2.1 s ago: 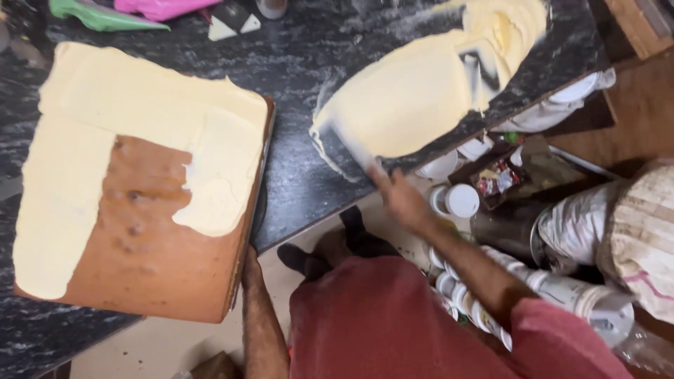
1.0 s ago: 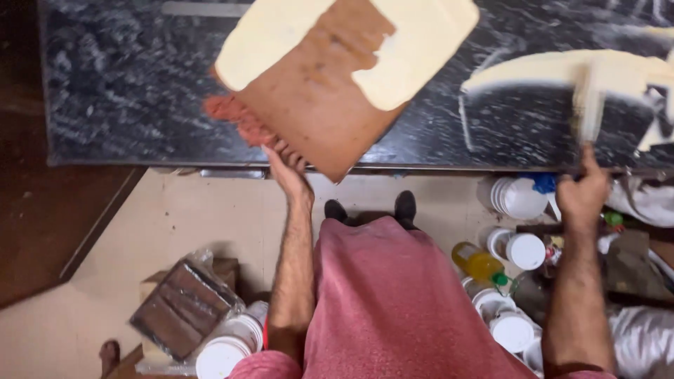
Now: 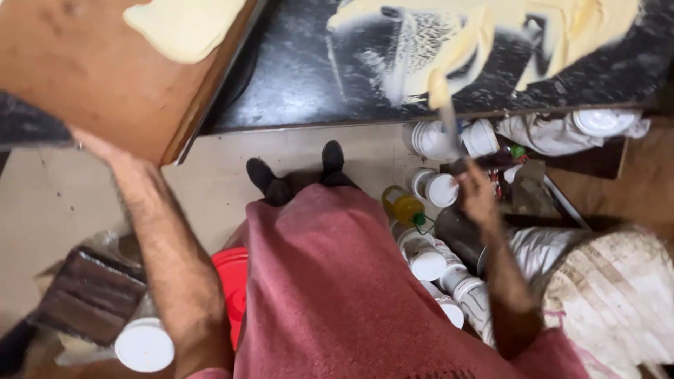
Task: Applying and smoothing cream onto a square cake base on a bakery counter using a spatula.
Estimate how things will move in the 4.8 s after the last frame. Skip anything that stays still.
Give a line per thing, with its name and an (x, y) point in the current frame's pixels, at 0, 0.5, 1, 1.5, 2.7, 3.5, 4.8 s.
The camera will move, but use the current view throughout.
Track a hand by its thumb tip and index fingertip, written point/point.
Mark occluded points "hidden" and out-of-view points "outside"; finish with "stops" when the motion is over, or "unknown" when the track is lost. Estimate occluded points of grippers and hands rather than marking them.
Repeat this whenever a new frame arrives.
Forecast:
square cake on a board: (121, 26) outside outside (171, 23) (130, 11) (109, 29) (124, 38)
long metal icing spatula with blue handle: (454, 137) (279, 67) (234, 110) (215, 115) (440, 53) (489, 79) (503, 94)
left hand: (63, 106)/(87, 70) (102, 92)/(131, 56) (104, 86)/(135, 59) (104, 97)/(134, 68) (122, 119)/(145, 98) (120, 146)/(143, 132) (72, 154)/(108, 109)
right hand: (463, 176)/(464, 159) (321, 126)/(305, 95) (279, 157)/(254, 129) (269, 161)/(242, 134) (437, 110)/(438, 79) (477, 97)/(489, 83) (506, 125)/(521, 102)

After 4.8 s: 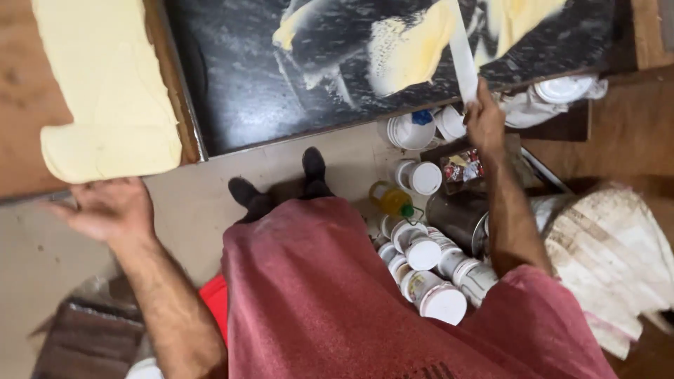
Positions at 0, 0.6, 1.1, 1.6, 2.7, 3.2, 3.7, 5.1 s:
square cake on a board: (68, 79) (129, 36) (110, 25) (121, 52) (47, 51) (5, 33) outside (14, 27)
long metal icing spatula with blue handle: (467, 72) (329, 50) (143, 32) (124, 81) (490, 21) (425, 74) (422, 68) (397, 85)
left hand: (34, 207)/(65, 155) (42, 141)/(63, 100) (32, 138)/(54, 102) (33, 141)/(69, 107) (29, 164)/(33, 142) (49, 184)/(80, 138) (46, 183)/(67, 155) (58, 164)/(78, 140)
right hand: (475, 102)/(485, 77) (354, 101)/(351, 65) (204, 76)/(171, 42) (183, 120)/(137, 93) (476, 59)/(486, 35) (431, 133)/(422, 101) (419, 110)/(417, 78) (397, 113)/(409, 96)

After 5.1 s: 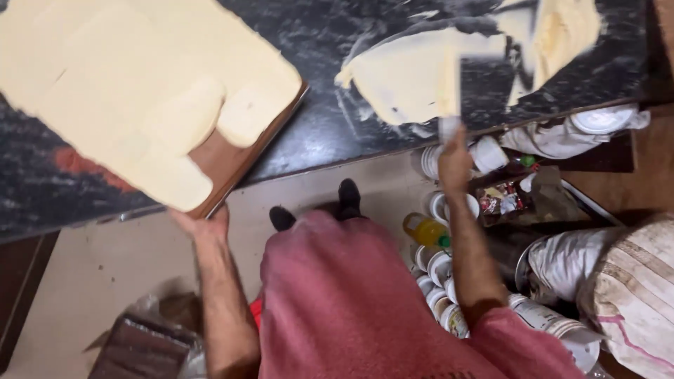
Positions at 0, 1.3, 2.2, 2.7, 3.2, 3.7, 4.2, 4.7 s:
square cake on a board: (142, 82) (149, 97) (188, 75) (195, 77) (186, 88) (186, 99) (151, 104) (174, 98)
long metal icing spatula with blue handle: (451, 114) (430, 121) (307, 112) (305, 114) (267, 164) (433, 80) (456, 120) (419, 111)
left hand: (164, 191)/(178, 170) (152, 197)/(165, 172) (182, 171)/(197, 146) (183, 169)/(200, 142) (197, 174)/(217, 142) (136, 218)/(164, 178) (129, 191)/(155, 156) (124, 192)/(145, 155)
right hand: (451, 139)/(461, 123) (450, 163)/(446, 150) (339, 148)/(322, 122) (334, 145)/(313, 127) (313, 195)/(290, 176) (442, 120)/(443, 95) (464, 152)/(467, 132) (428, 140)/(426, 118)

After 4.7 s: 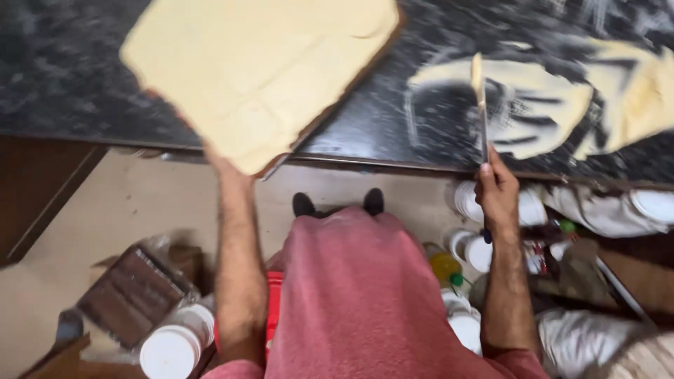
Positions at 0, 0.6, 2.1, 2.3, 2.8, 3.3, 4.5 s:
square cake on a board: (261, 53) (275, 48) (285, 74) (280, 71) (283, 61) (288, 39) (276, 57)
long metal icing spatula with blue handle: (483, 137) (378, 95) (415, 91) (411, 96) (342, 141) (434, 46) (321, 122)
left hand: (188, 122)/(215, 96) (206, 118)/(229, 94) (227, 162)/(268, 140) (213, 139)/(253, 121) (268, 133)/(297, 118) (183, 140)/(227, 114) (211, 126)/(238, 103)
right hand: (483, 167)/(488, 146) (407, 139)/(397, 111) (425, 140)/(419, 114) (427, 140)/(426, 111) (371, 176)/(354, 150) (450, 106)/(455, 72) (356, 167)/(342, 139)

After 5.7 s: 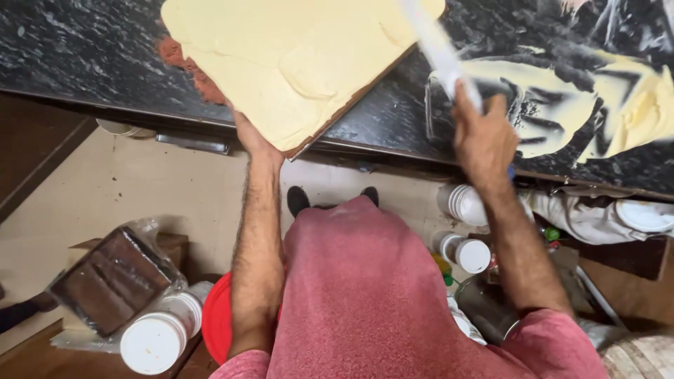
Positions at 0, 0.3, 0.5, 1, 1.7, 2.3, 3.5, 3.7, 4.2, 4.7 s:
square cake on a board: (300, 37) (312, 51) (310, 58) (317, 50) (304, 30) (308, 25) (289, 49) (290, 55) (307, 60) (297, 43)
long metal icing spatula with blue handle: (450, 72) (402, 76) (340, 124) (450, 90) (434, 83) (450, 18) (345, 109) (329, 146) (427, 91) (364, 137)
left hand: (230, 100)/(253, 83) (240, 107)/(261, 87) (250, 113)/(273, 94) (202, 147)/(251, 116) (316, 144)/(317, 117) (182, 131)/(240, 106) (249, 144)/(269, 122) (280, 156)/(286, 138) (215, 152)/(267, 131) (258, 149)/(288, 140)
right hand: (453, 115)/(451, 86) (423, 121)/(419, 91) (378, 172)/(367, 143) (463, 142)/(468, 116) (451, 131)/(440, 104) (457, 68)/(462, 36) (381, 149)/(365, 122) (370, 184)/(355, 162) (438, 140)/(439, 111) (413, 187)/(411, 166)

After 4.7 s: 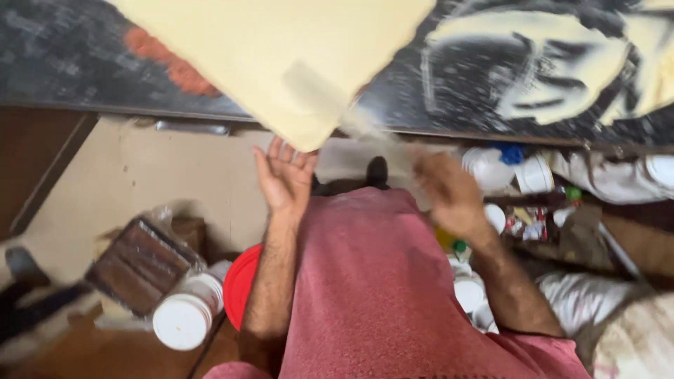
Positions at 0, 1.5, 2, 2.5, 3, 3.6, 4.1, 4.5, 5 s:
square cake on a board: (279, 26) (203, 17) (229, 22) (242, 24) (259, 28) (241, 14) (291, 22) (286, 18) outside
long metal icing spatula with blue handle: (363, 126) (503, 110) (541, 105) (565, 104) (468, 103) (588, 114) (436, 114) (548, 101) (482, 116)
left hand: (253, 150)/(284, 134) (328, 144)/(304, 125) (337, 149)/(317, 150) (334, 144)/(328, 141) (352, 142)/(333, 143) (327, 162)/(313, 129) (307, 159)/(278, 125) (298, 163)/(258, 123) (275, 162)/(254, 129)
right hand: (422, 177)/(417, 154) (511, 159)/(520, 137) (539, 150)/(548, 120) (543, 135)/(547, 111) (484, 136)/(473, 111) (571, 139)/(586, 124) (441, 143)/(451, 125) (523, 141)/(534, 122) (481, 150)/(474, 152)

